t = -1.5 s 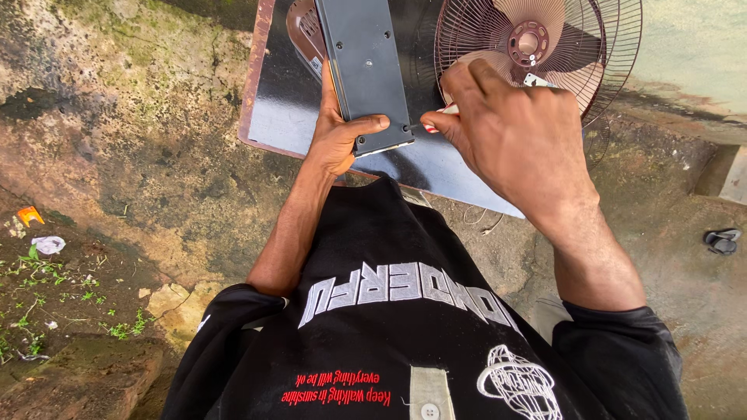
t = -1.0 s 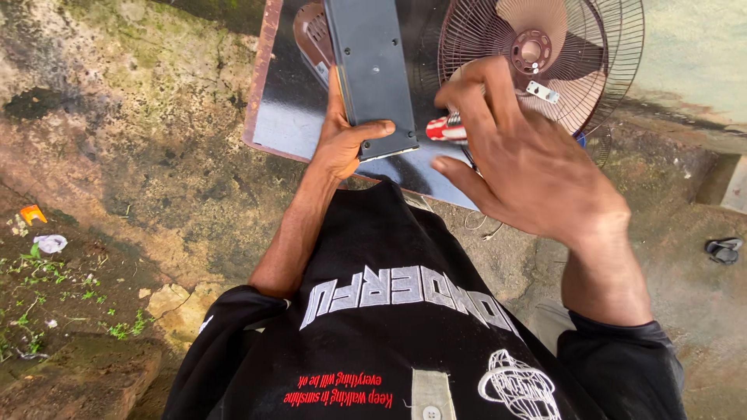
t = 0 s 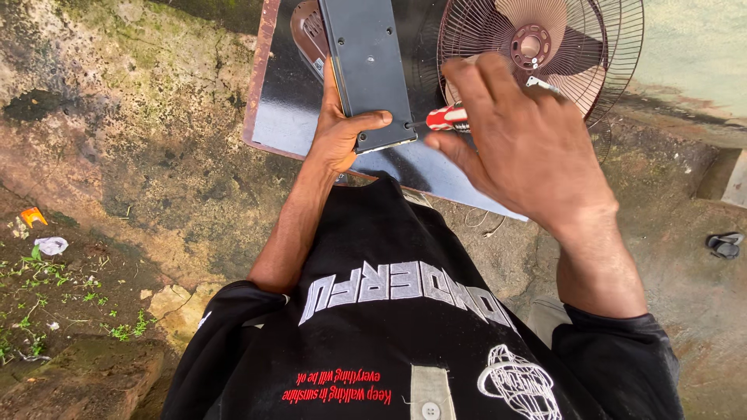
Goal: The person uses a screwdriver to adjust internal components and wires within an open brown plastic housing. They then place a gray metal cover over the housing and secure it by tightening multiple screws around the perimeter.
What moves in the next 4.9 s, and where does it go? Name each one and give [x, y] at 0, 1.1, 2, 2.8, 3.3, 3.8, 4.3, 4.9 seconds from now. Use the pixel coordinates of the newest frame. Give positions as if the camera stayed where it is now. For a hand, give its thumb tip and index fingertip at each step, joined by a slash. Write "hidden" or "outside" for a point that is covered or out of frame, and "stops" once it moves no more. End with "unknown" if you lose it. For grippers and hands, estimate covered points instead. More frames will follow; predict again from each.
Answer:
housing with gray metal cover: [369, 57] [375, 57] [371, 58] [373, 55] [371, 54] [377, 60] [380, 62] [383, 86]
red and white screwdriver: [449, 118] [449, 117] [439, 130] [437, 120] [440, 121] [450, 126] [438, 129] [448, 144]
left hand: [386, 122]/[334, 50] [391, 121]/[345, 49] [385, 121]/[339, 50] [387, 117]/[339, 46] [385, 117]/[337, 49] [390, 124]/[343, 49] [391, 127]/[348, 48] [386, 101]/[361, 60]
right hand: [441, 139]/[466, 77] [441, 126]/[480, 88] [459, 143]/[433, 120] [452, 133]/[446, 96] [449, 136]/[443, 99] [439, 142]/[474, 92] [427, 143]/[440, 108] [444, 163]/[453, 132]

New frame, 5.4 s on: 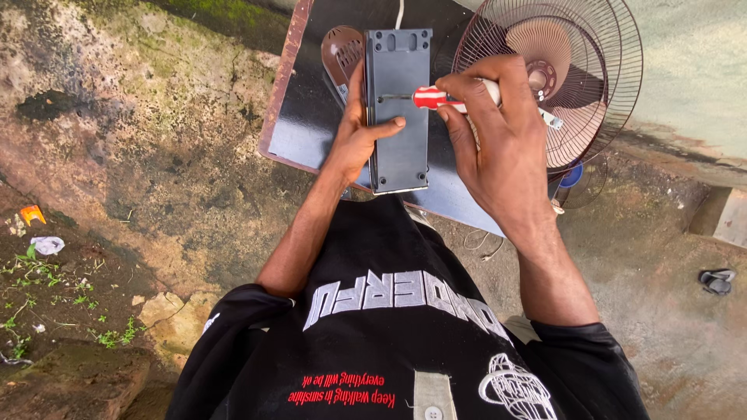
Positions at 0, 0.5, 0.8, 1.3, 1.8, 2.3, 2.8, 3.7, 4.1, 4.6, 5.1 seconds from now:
red and white screwdriver: [441, 99] [433, 104] [435, 105] [421, 106] [415, 112] [428, 103] [423, 113] [426, 106] [428, 102] [429, 101] [417, 108]
right hand: [442, 109]/[447, 91] [431, 118]/[435, 92] [436, 118]/[438, 95] [427, 135]/[410, 115] [419, 131]/[424, 86] [415, 104]/[451, 79] [420, 138]/[434, 91] [411, 117]/[442, 82] [418, 116]/[448, 83] [418, 115]/[449, 72] [426, 123]/[424, 89]

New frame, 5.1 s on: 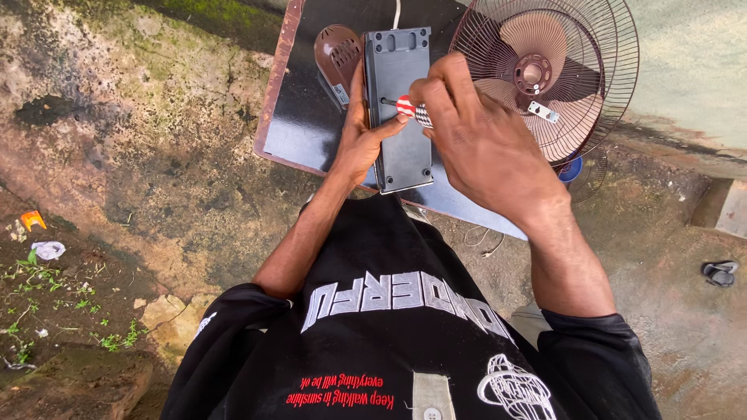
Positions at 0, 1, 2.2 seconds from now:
right hand: [424, 124]/[421, 90] [417, 131]/[428, 90] [418, 126]/[430, 78]

